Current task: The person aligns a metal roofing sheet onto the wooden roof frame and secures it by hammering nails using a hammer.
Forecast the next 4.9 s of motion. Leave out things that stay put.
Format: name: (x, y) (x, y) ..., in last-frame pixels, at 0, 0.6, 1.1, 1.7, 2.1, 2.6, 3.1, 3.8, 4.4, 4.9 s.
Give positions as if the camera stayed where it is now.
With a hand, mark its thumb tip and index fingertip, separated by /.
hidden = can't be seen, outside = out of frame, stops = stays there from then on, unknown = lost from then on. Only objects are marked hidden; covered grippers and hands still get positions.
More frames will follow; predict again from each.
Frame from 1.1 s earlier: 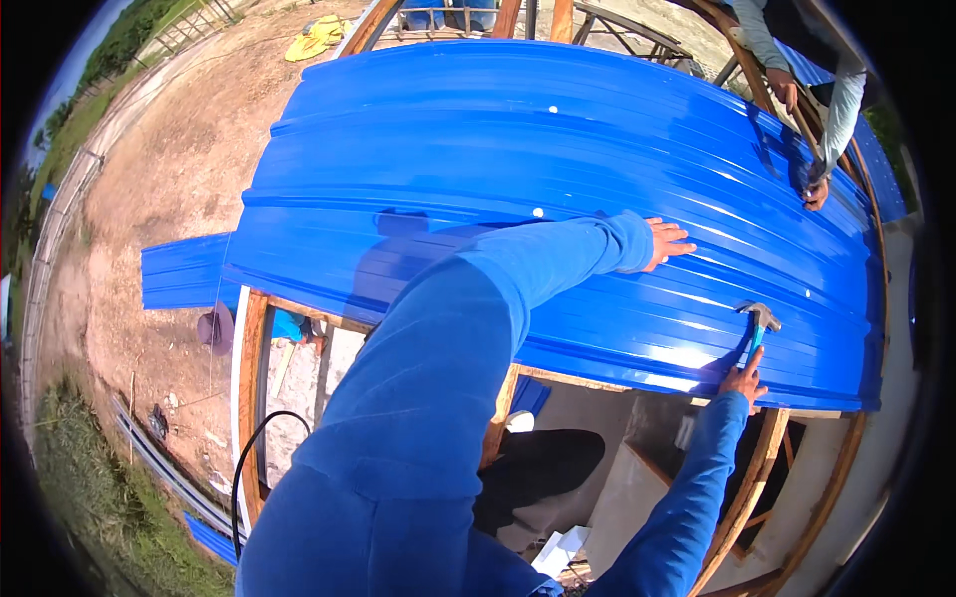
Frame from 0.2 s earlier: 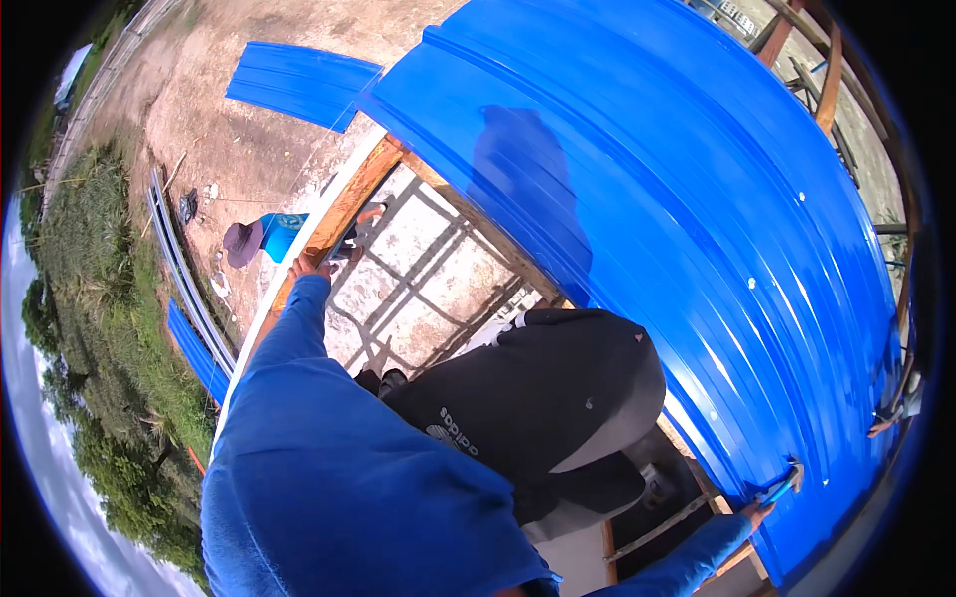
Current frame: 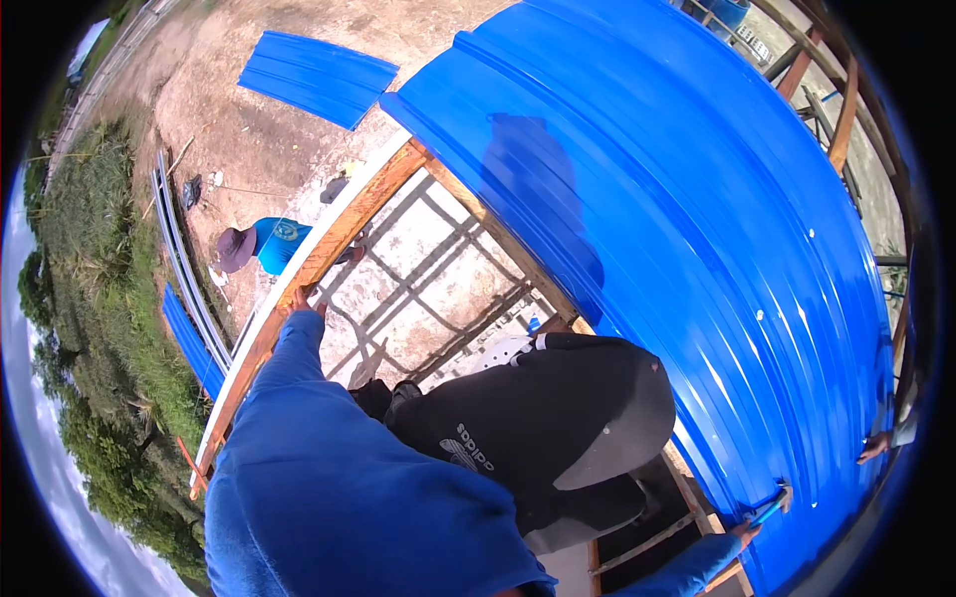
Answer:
claw hammer with teal handle: (769, 510) (764, 445) (722, 371) (697, 357) (696, 358) (702, 360) (700, 368) (698, 359) stops
short wooden plank: hidden hidden hidden hidden hidden (899, 414) (899, 414) (899, 414) (853, 379) (837, 417)
left hand: (324, 303)/(298, 284) (326, 338)/(297, 313) (325, 265)/(319, 276) unknown
right hand: (750, 518)/(761, 521) (758, 469)/(773, 463) (741, 410)/(759, 393) (727, 384)/(747, 378) (721, 383)/(741, 377) (719, 380)/(736, 377) (711, 375)/(728, 376) (730, 381)/(749, 385) (822, 344)/(847, 344) (822, 375)/(833, 345)

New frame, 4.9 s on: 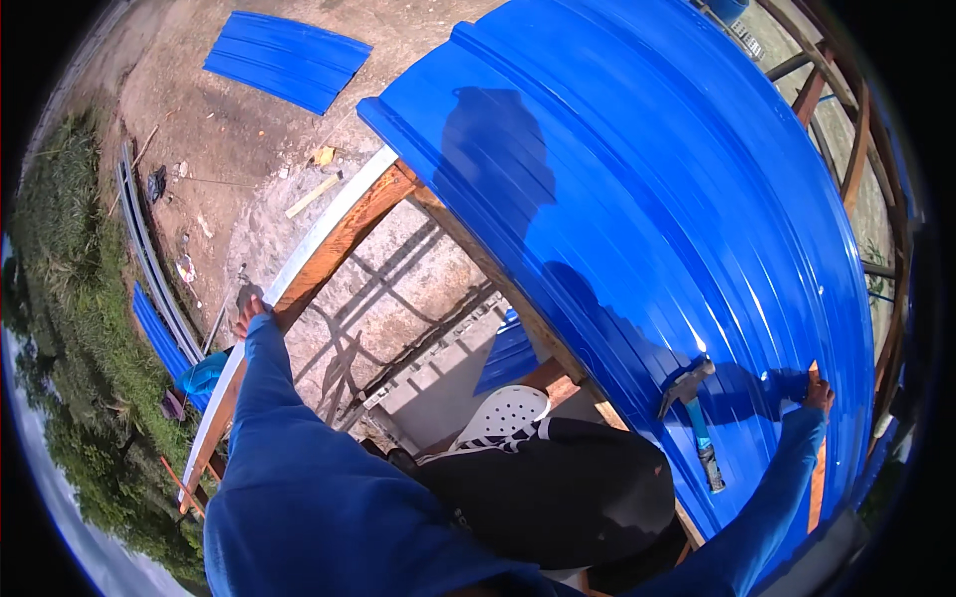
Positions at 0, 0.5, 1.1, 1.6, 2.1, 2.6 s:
short wooden plank: (819, 455) (844, 449) (622, 182) (660, 185) (669, 184) (652, 210)
left hand: (263, 303)/(254, 294) (296, 318)/(274, 294) (303, 339)/(275, 301) (311, 334)/(284, 298) stops
right hand: (808, 401)/(822, 374) (853, 369)/(881, 334) (558, 265)/(497, 240) (576, 341)/(536, 256) (558, 322)/(566, 234) (634, 319)/(673, 297)

